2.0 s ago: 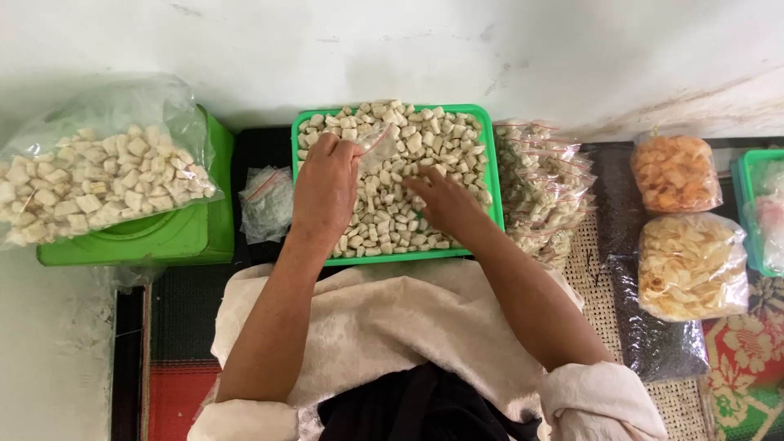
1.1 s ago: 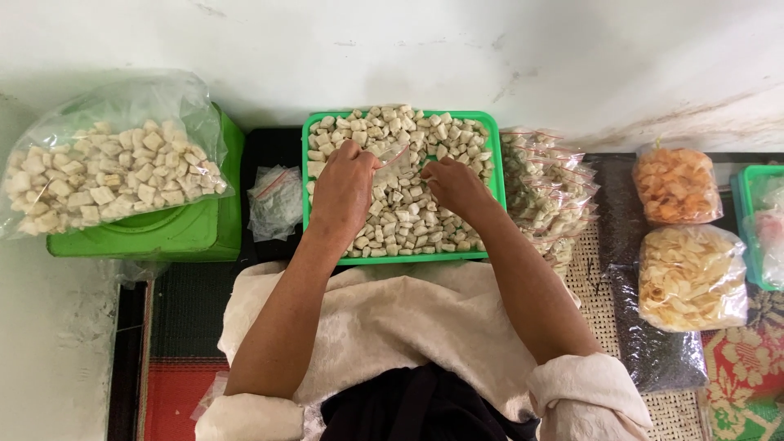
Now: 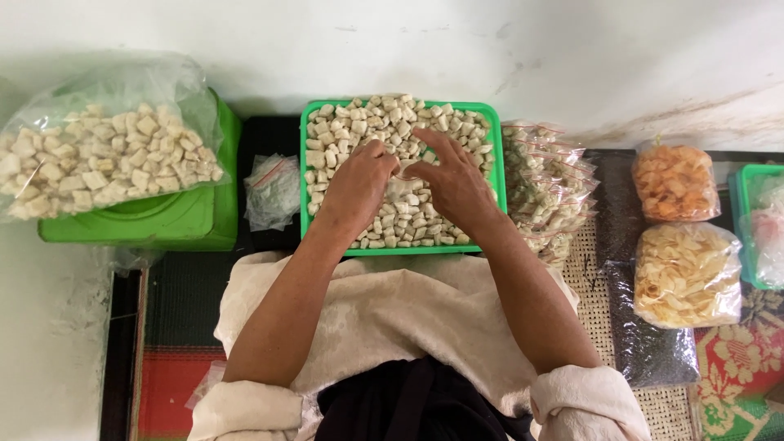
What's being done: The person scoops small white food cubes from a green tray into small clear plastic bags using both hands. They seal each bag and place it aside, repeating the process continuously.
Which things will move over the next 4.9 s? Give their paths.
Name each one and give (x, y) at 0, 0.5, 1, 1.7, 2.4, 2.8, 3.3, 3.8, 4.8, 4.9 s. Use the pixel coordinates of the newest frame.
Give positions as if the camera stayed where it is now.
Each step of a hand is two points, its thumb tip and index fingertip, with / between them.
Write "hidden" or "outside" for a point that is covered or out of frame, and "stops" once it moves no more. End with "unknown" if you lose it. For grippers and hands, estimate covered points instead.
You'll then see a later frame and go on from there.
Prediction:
small clear zip bag: (405, 180) (372, 136) (376, 146) (413, 170) (412, 182) (414, 182) (413, 189) (389, 158) (407, 178) (411, 180)
left hand: (383, 178)/(394, 173) (350, 151)/(356, 145) (355, 149)/(358, 150) (390, 180)/(395, 179) (403, 179)/(407, 183) (398, 183)/(403, 185) (394, 191)/(404, 190) (366, 166)/(374, 161) (381, 184)/(389, 182) (387, 186)/(395, 186)
right hand: (429, 171)/(406, 175) (330, 260)/(314, 254) (354, 236)/(349, 237) (423, 163)/(413, 145) (423, 183)/(422, 176) (429, 180)/(428, 178) (435, 190)/(416, 191) (427, 196)/(411, 188) (437, 157)/(431, 147) (425, 164)/(419, 159)

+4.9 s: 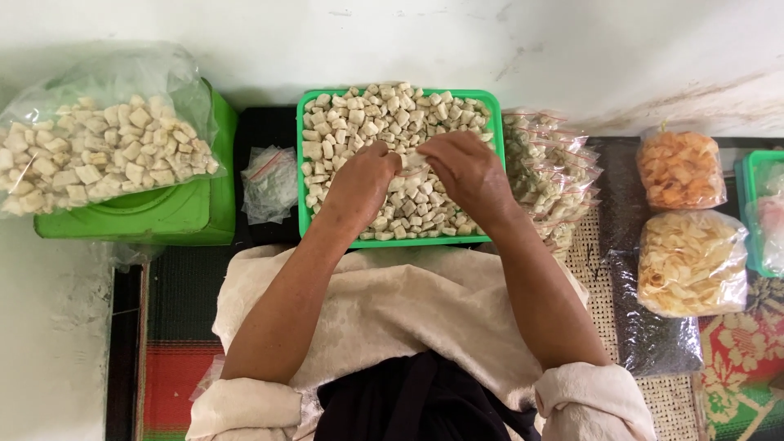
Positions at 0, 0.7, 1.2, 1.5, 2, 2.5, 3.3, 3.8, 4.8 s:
small clear zip bag: (409, 172) (405, 170) (393, 157) (397, 159) (400, 160) (408, 171) (399, 155) (402, 158) (408, 179)
left hand: (385, 178)/(394, 179) (384, 175)/(392, 176) (367, 166)/(375, 163) (373, 164)/(378, 163) (375, 167)/(381, 164) (391, 170)/(396, 169) (380, 163)/(383, 161) (383, 164)/(386, 162) (389, 180)/(399, 178)
right hand: (424, 155)/(418, 150) (459, 146)/(422, 152) (465, 152)/(453, 140) (447, 164)/(435, 154) (436, 163)/(426, 160) (417, 152)/(414, 142) (461, 160)/(454, 157) (445, 184)/(439, 176) (431, 169)/(419, 172)

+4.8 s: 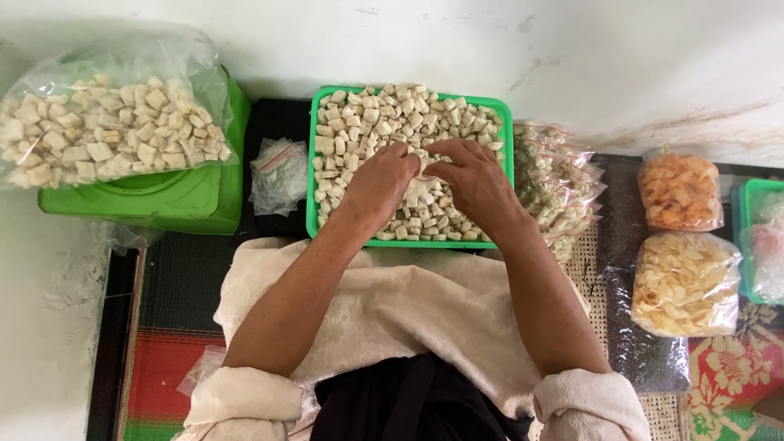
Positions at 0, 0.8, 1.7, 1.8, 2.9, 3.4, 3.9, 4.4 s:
small clear zip bag: (419, 180) (413, 161) (422, 167) (422, 169) (416, 161) stops
left hand: (400, 180)/(410, 178) (387, 165)/(394, 166) (397, 170)/(405, 170) (398, 172)/(407, 171) (387, 171)/(397, 168) stops
right hand: (443, 172)/(430, 174) (457, 164)/(443, 153) (446, 145)/(446, 132) (436, 156)/(429, 145) (455, 184)/(451, 171) (451, 189)/(448, 176) (447, 192)/(450, 178) (464, 168)/(454, 158)

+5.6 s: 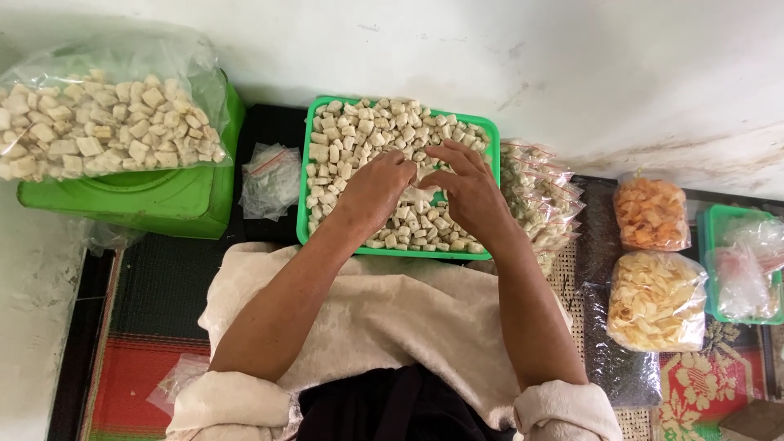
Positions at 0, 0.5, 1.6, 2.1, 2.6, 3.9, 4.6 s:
left hand: (396, 186)/(407, 184) (388, 179)/(396, 181) (383, 184)/(394, 182) (379, 186)/(391, 183) (382, 188)/(394, 187) (381, 189)/(393, 190) (391, 194)/(407, 192)
right hand: (449, 180)/(422, 186) (448, 191)/(445, 183) (433, 193)/(434, 184) (434, 191)/(429, 182) (450, 160)/(445, 150) (439, 202)/(440, 195) (434, 176)/(427, 176)

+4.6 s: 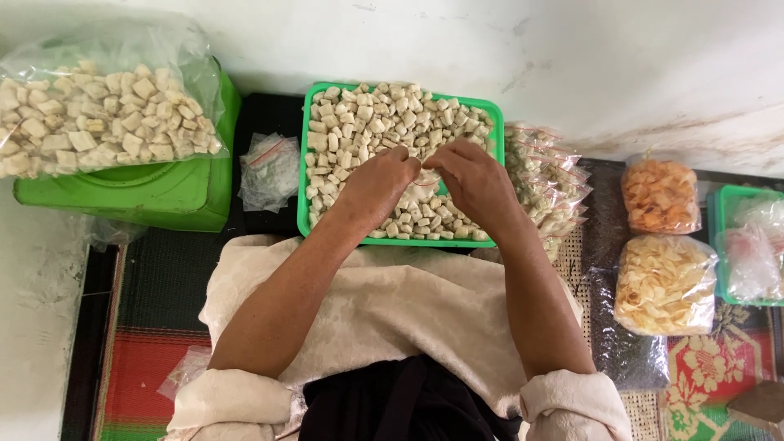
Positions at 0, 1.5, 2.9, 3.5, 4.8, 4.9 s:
small clear zip bag: (423, 183) (413, 170) (411, 189) (418, 204) (577, 259) (563, 271)
left hand: (392, 183)/(408, 181) (377, 178)/(392, 176) (399, 182)/(404, 182) (409, 184)/(415, 181) (409, 176)/(422, 173) (408, 177)/(421, 174)
right hand: (436, 163)/(428, 164) (453, 175)/(452, 166) (417, 182)/(416, 173) (426, 183)/(428, 182) (593, 260)/(594, 240) (577, 266)/(575, 254)

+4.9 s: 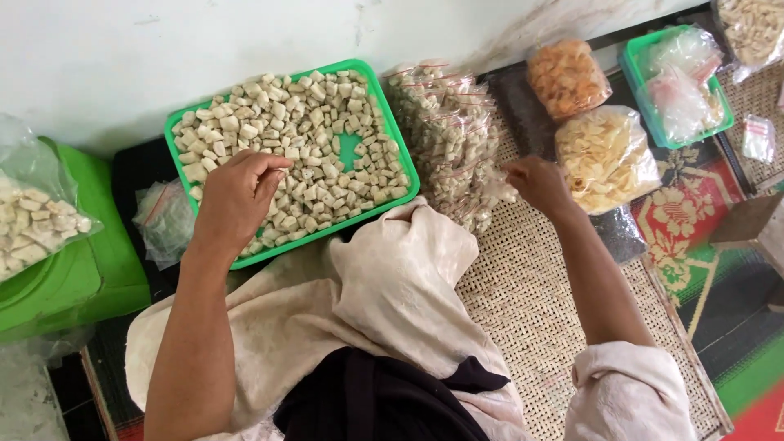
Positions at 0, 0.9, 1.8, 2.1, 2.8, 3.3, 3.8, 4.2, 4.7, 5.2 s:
small clear zip bag: (497, 190) (475, 189) hidden hidden hidden hidden hidden hidden hidden hidden
small clear zip bag: hidden hidden hidden hidden (200, 217) (145, 193) (215, 151) (293, 119) (331, 122) (309, 137)
left hand: (278, 171)/(291, 163) (294, 176)/(301, 170) (282, 150)/(283, 128) (283, 138)/(284, 118) (272, 130)/(272, 114) (273, 123)/(280, 111) (277, 119)/(275, 97) (301, 132)/(266, 90) (334, 133)/(321, 131) (317, 147)/(300, 147)
right hand: (507, 180)/(501, 170) (487, 176)/(479, 170) (180, 176)/(178, 175) (177, 207)/(168, 179) (189, 197)/(174, 177) (152, 164)/(139, 163) (228, 123)/(211, 105) (327, 112)/(310, 66) (353, 103)/(338, 59) (334, 130)/(310, 135)

